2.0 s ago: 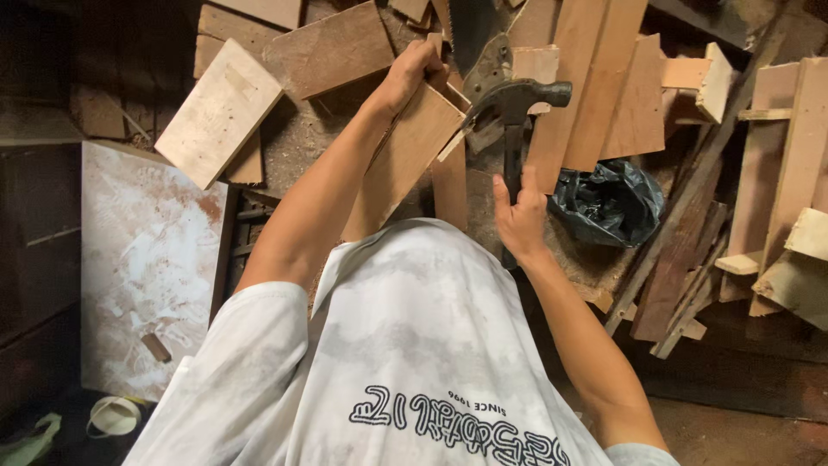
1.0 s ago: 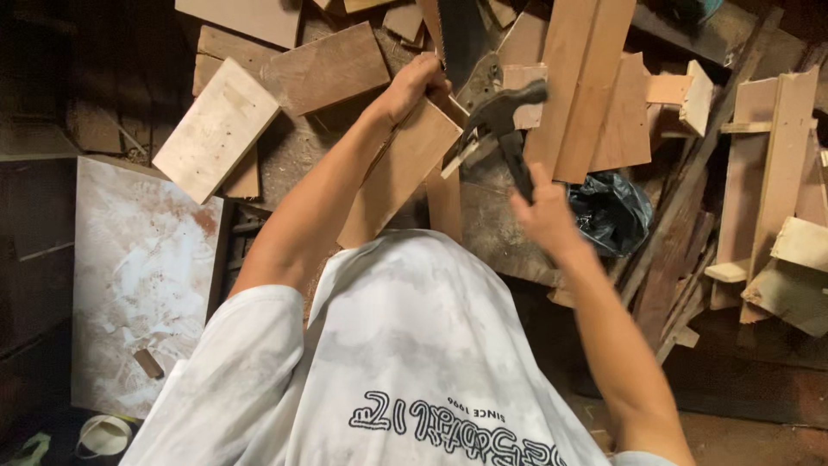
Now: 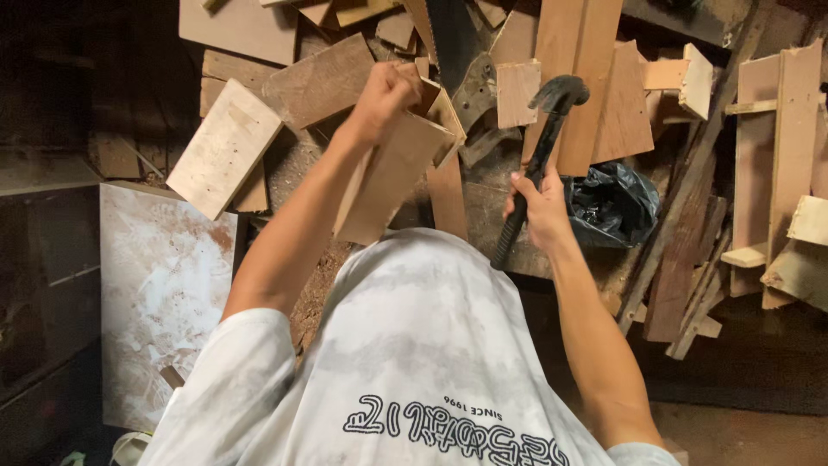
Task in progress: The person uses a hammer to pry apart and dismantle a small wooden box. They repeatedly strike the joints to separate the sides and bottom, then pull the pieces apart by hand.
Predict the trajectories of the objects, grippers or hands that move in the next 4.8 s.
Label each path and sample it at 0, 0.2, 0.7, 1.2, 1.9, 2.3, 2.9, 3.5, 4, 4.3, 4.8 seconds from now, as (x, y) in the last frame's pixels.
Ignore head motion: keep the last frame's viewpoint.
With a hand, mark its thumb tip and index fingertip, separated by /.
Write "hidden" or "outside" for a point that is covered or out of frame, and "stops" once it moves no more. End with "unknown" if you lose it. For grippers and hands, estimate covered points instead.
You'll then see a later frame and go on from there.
claw hammer: (543, 145) (533, 144) (534, 142) (530, 140) (532, 157) (518, 168) (505, 175) (545, 196) (529, 181) (569, 167) (575, 136)
small wooden box: (396, 162) (409, 160) (405, 146) (427, 131) (392, 126) (387, 132) (400, 136) (393, 144) (401, 149) (387, 146) (380, 149)
left hand: (409, 85)/(396, 105) (422, 93)/(420, 80) (421, 129)/(408, 48) (436, 161)/(439, 72) (433, 154)/(422, 70) (418, 168)/(417, 76) (436, 182)/(450, 95) (419, 178)/(441, 96) (415, 187)/(441, 110) (415, 173)/(434, 101) (379, 104)/(390, 76)
right hand: (516, 175)/(525, 166) (514, 170)/(518, 161) (515, 171)/(527, 159) (530, 175)/(535, 173) (526, 179)/(530, 191) (512, 194)/(523, 162) (514, 197)/(528, 196) (543, 218)/(545, 205) (534, 201)/(542, 196) (552, 209)/(561, 220) (566, 180)/(572, 171)

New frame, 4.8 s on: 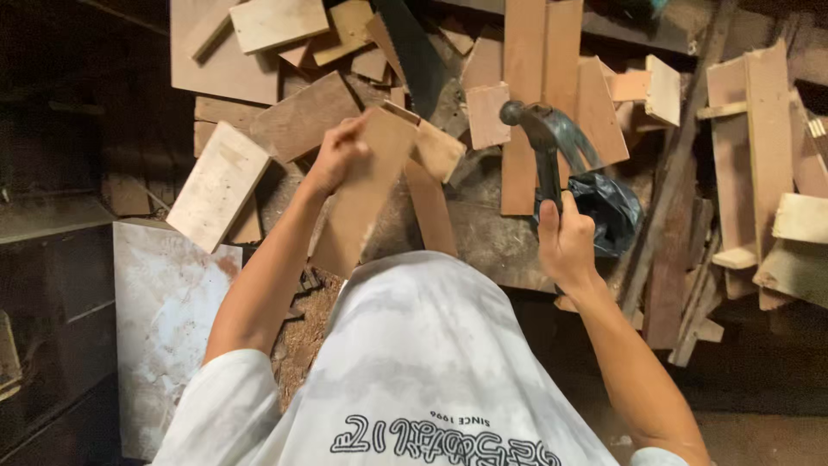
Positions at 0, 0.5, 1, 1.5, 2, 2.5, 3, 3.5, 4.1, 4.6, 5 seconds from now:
claw hammer: (547, 162) (488, 182) (482, 173) (489, 174) (500, 174) (498, 174) (504, 177) (518, 144) (525, 149) (514, 166) (521, 144)
small wooden box: (369, 185) (373, 168) (371, 177) (378, 162) (364, 149) (389, 140) (402, 145) (409, 119) (443, 101) (412, 122) (412, 116)
left hand: (365, 144)/(374, 118) (324, 110)/(365, 105) (334, 126)/(348, 119) (422, 193)/(406, 162) (405, 176)/(399, 153) (389, 138)/(379, 144) (369, 98)/(389, 118) (373, 93)/(384, 93) (458, 124)/(444, 128) (442, 116)/(424, 135) (440, 127)/(423, 140)
right hand: (542, 203)/(549, 194) (493, 199)/(508, 192) (485, 197)/(499, 190) (486, 198)/(495, 200) (492, 198)/(496, 202) (489, 199)/(495, 207) (478, 201)/(493, 206) (480, 165)/(493, 164) (484, 150)/(499, 162) (510, 195)/(514, 201) (472, 168)/(494, 169)

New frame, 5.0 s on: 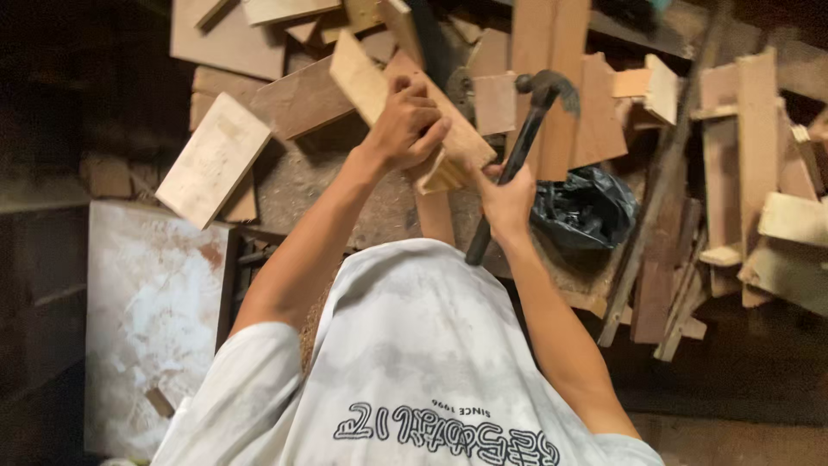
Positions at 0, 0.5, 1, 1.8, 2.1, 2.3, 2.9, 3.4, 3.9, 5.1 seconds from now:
claw hammer: (521, 145) (522, 145) (506, 126) (460, 174) (539, 146) (518, 156) (481, 183) (481, 194) (484, 181) (504, 116)
small wooden box: (414, 110) (409, 97) (393, 98) (366, 76) (356, 96) (363, 85) (362, 90) (406, 91) (385, 77) (386, 117)
narrow wooden side board with small end block: hidden hidden hidden hidden hidden (417, 102) (431, 110) (456, 120) (457, 95) (432, 130)
left hand: (442, 122)/(424, 136) (443, 168)/(373, 128) (416, 160)/(415, 158) (385, 137)/(398, 110) (358, 122)/(370, 116) (352, 123)/(361, 126) (349, 139)/(356, 129) (366, 149)/(374, 147) (363, 136)/(369, 140) (336, 162)/(345, 162)
right hand: (471, 166)/(491, 169) (476, 155)/(494, 160) (470, 142)/(482, 149) (456, 191)/(468, 198) (517, 183)/(517, 203) (503, 173)/(508, 182) (477, 194)/(494, 187) (481, 96)/(487, 99) (480, 188)/(507, 165) (504, 140)/(519, 155)

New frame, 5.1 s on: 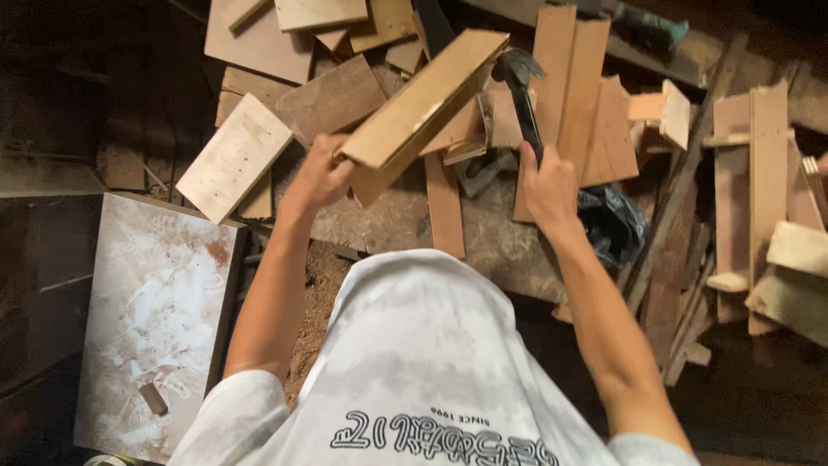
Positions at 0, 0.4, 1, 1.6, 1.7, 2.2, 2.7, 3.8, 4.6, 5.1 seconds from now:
claw hammer: (527, 119) (539, 139) (544, 184) (562, 182) (564, 184) (597, 183) (636, 201) (557, 167) (572, 175) (580, 187)
small wooden box: (420, 110) (399, 72) (416, 79) (439, 104) stops
narrow wooden side board with small end block: (453, 129) (462, 162) (462, 162) (462, 162) (462, 162) (482, 150) (487, 123) (491, 130) (464, 145) (477, 162)
left hand: (356, 156)/(364, 157) (336, 130)/(342, 130) (388, 124)/(392, 132) (423, 165)/(413, 170) (460, 172)/(457, 165) (489, 142)/(484, 128) (493, 111)/(469, 113) (490, 121)/(464, 125) (462, 118)/(444, 129) (490, 147)/(468, 126)
right hand: (524, 143)/(538, 159) (533, 157)/(543, 170) (535, 203)/(539, 218) (546, 201)/(539, 214) (548, 200)/(538, 215) (576, 205)/(562, 217) (564, 226)/(565, 225) (530, 194)/(543, 203) (555, 222)/(564, 214) (561, 222)/(562, 238)

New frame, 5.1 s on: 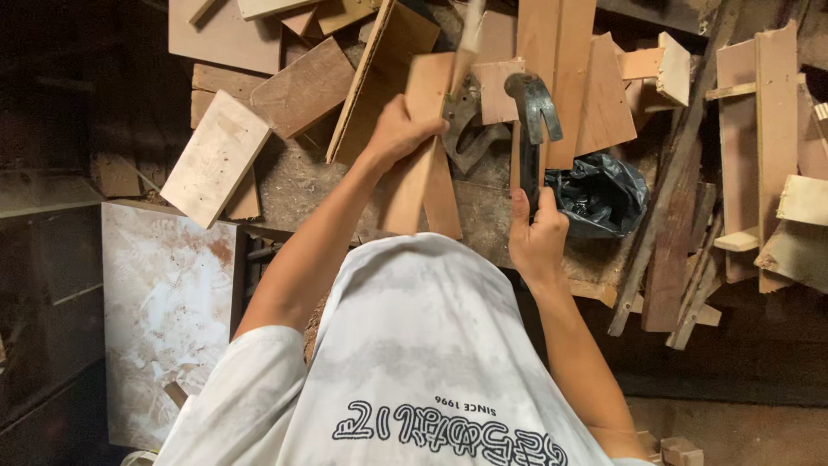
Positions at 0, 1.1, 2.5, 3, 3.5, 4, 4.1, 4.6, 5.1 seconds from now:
claw hammer: (530, 155) (498, 164) (477, 206) stops
narrow wooden side board with small end block: (418, 142) (429, 137) (418, 166) (438, 155) (442, 143) (440, 150) (441, 146) (432, 159) (433, 165)
left hand: (443, 124)/(422, 105) (440, 166)/(418, 121) (446, 158)/(449, 131) (455, 170)/(431, 137) (489, 121)/(449, 129) (486, 133)/(445, 134) (486, 130)/(447, 131) (472, 120)/(454, 131) (484, 117)/(461, 122)
right hand: (517, 194)/(524, 209) (492, 193)/(510, 197) (471, 157)/(507, 77) (476, 148)/(500, 113) (473, 144)/(499, 114) (479, 158)/(497, 128) (479, 156)/(503, 130) (467, 165)/(500, 131) (548, 94)/(516, 122)

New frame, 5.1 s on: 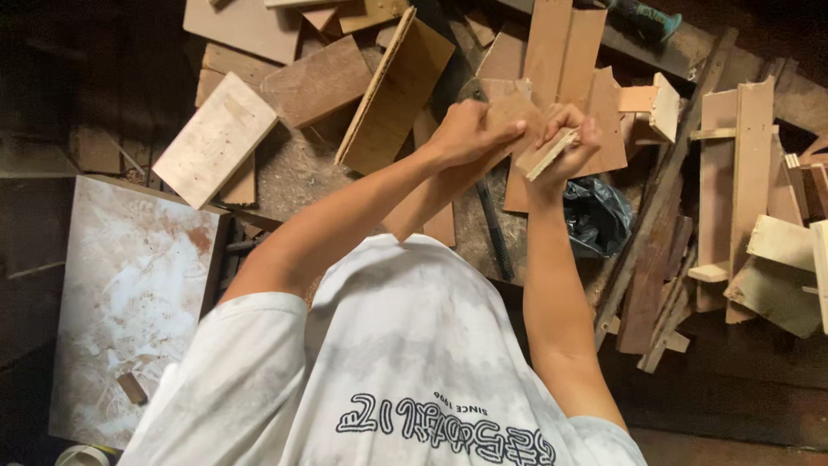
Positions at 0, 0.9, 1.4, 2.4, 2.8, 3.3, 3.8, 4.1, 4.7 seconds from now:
narrow wooden side board with small end block: (462, 166) (467, 174) (461, 181) (453, 180) (457, 180) (455, 182) (458, 175) (471, 158) (453, 133)
left hand: (522, 130)/(492, 130) (525, 127)/(499, 139) (518, 140)/(488, 158) (521, 115)/(503, 128) (525, 117)/(497, 128) (522, 120)/(507, 136) (530, 110)/(508, 125) (540, 96)/(520, 104) (530, 90)/(493, 95)
right hand: (593, 121)/(553, 141) (616, 113)/(574, 139) (605, 121)/(568, 147) (569, 110)/(547, 133) (570, 114)/(551, 133) (600, 92)/(579, 134) (597, 105)/(562, 125) (606, 93)/(571, 111) (610, 105)/(576, 127)

